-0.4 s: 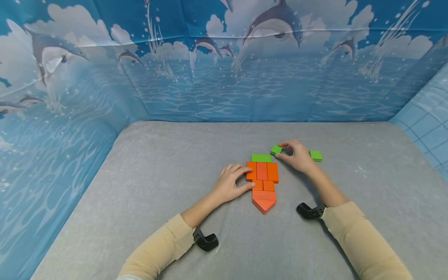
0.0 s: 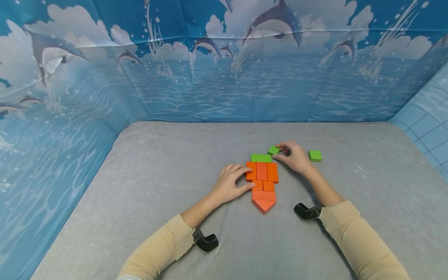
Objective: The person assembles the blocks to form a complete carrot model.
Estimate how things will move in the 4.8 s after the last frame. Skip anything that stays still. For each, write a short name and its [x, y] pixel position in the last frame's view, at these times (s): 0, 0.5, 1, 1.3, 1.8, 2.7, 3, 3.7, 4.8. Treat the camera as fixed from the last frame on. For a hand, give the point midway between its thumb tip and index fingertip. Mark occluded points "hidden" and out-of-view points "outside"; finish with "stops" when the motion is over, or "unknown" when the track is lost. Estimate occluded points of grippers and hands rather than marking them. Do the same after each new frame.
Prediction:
small green cube block: [315, 156] [315, 156] [315, 156] [315, 156] [315, 156] [306, 151] [286, 144] [250, 146] hidden
right hand: [282, 152] [282, 153] [282, 154] [289, 149] [319, 155] [314, 150] [294, 145] [259, 145] unknown

